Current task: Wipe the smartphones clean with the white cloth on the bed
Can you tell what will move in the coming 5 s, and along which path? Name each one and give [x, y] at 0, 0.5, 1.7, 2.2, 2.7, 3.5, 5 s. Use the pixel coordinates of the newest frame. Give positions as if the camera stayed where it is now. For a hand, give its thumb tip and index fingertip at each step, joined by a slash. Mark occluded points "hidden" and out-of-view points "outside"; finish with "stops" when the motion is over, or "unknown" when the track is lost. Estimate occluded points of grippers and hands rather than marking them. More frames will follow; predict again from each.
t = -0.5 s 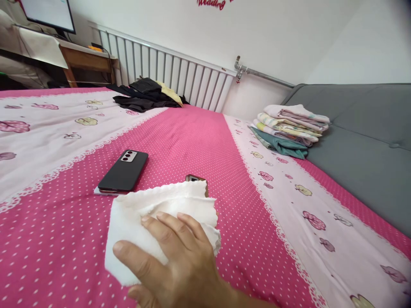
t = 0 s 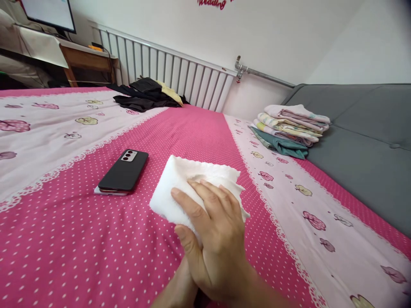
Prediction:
white cloth: [196, 188] [209, 175] [151, 227] [176, 205] [197, 181] [200, 181] [195, 180]
glossy brown-green smartphone: hidden [212, 248] hidden hidden [210, 248] [211, 247] [184, 223]
right hand: [181, 222]/[174, 192] [212, 194]/[209, 167] outside/[104, 261] [156, 262]/[148, 222] [199, 203]/[202, 174] [198, 199]/[208, 178] [195, 196]/[197, 175]

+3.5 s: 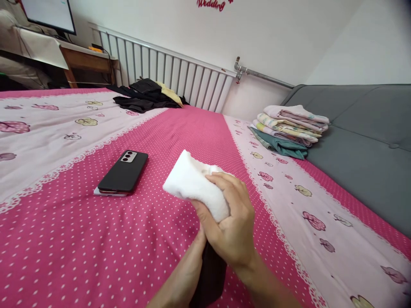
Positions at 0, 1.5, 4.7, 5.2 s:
white cloth: [199, 182] [195, 180] outside outside
glossy brown-green smartphone: [211, 248] [183, 223] [188, 260] [188, 260]
left hand: [212, 220]/[229, 215] [172, 202]/[191, 198] unknown
right hand: [197, 199]/[207, 179] [194, 196]/[197, 175] outside outside

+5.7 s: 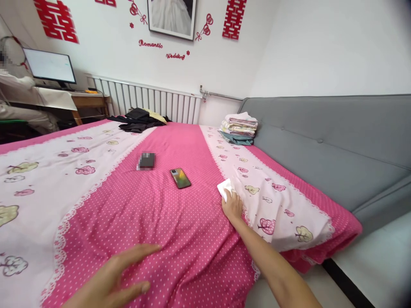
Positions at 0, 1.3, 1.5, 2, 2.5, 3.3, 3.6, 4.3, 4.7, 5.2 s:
white cloth: [226, 189] [186, 181] [182, 185] [184, 174] [179, 180] [172, 184] [181, 178] [165, 188] [165, 187] [170, 183]
glossy brown-green smartphone: [180, 178] [177, 179] [173, 182] [176, 188] stops
left hand: [142, 281]/[151, 250] [172, 184]/[176, 183] [171, 188]/[171, 186] [171, 193]/[173, 189] [160, 187]/[171, 191] [159, 188]/[171, 190] [158, 188]/[172, 191] [158, 189]/[168, 189] [157, 190]/[168, 188] [158, 189]/[171, 190]
right hand: [225, 198]/[225, 190] [183, 177]/[185, 175] [179, 182]/[182, 177] [186, 179]/[183, 170] [175, 183]/[175, 176] [169, 186]/[168, 179] [181, 178]/[181, 172] [160, 197]/[158, 186] [160, 196]/[157, 187] [168, 187]/[164, 181]

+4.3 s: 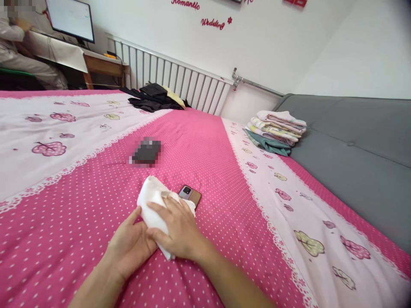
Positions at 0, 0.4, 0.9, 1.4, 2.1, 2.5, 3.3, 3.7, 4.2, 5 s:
white cloth: [161, 211] [160, 208] [172, 200] [189, 188] stops
right hand: [146, 232]/[149, 203] [148, 228]/[147, 205] [166, 206]/[162, 194] [189, 192]/[187, 181] stops

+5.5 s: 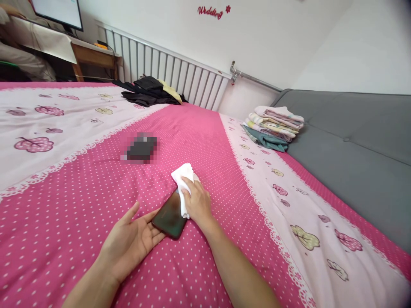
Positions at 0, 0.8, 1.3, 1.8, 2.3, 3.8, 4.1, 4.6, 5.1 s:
white cloth: [185, 186] [180, 187] [157, 203] [153, 206] [161, 199] [151, 207] [152, 206] [168, 193] [183, 184]
left hand: [147, 204]/[168, 209] [148, 204]/[167, 209] [135, 206]/[160, 206] [137, 207]/[158, 204] [139, 206]/[163, 207] [139, 207]/[160, 201] [142, 207]/[161, 202] [141, 205]/[165, 208] [140, 204]/[166, 209]
right hand: [185, 189]/[182, 177] [176, 194]/[174, 181] [148, 221]/[143, 204] [139, 232]/[137, 207] [154, 210]/[150, 196] [140, 232]/[134, 212] [144, 225]/[136, 210] [162, 202]/[158, 192] [181, 191]/[177, 181]

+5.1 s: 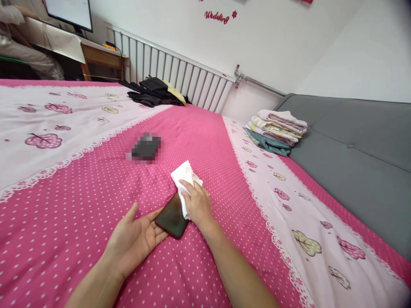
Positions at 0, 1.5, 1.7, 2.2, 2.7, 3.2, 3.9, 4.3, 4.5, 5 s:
white cloth: [186, 184] [155, 204] [156, 204] [158, 201] [172, 190] [189, 183] [171, 191] [153, 204] [153, 204] [165, 195]
left hand: [144, 202]/[169, 208] [146, 206]/[165, 200] [146, 205]/[165, 201] [146, 205]/[166, 203] [145, 202]/[169, 208] [144, 202]/[170, 208] [147, 204]/[168, 208] [145, 205]/[163, 199] [146, 204]/[164, 201] [146, 204]/[169, 208]
right hand: [184, 191]/[180, 181] [147, 224]/[140, 211] [146, 223]/[140, 211] [150, 217]/[143, 207] [168, 200]/[163, 190] [186, 190]/[183, 179] [160, 211]/[161, 192] [143, 231]/[139, 210] [145, 229]/[139, 210] [160, 209]/[155, 195]

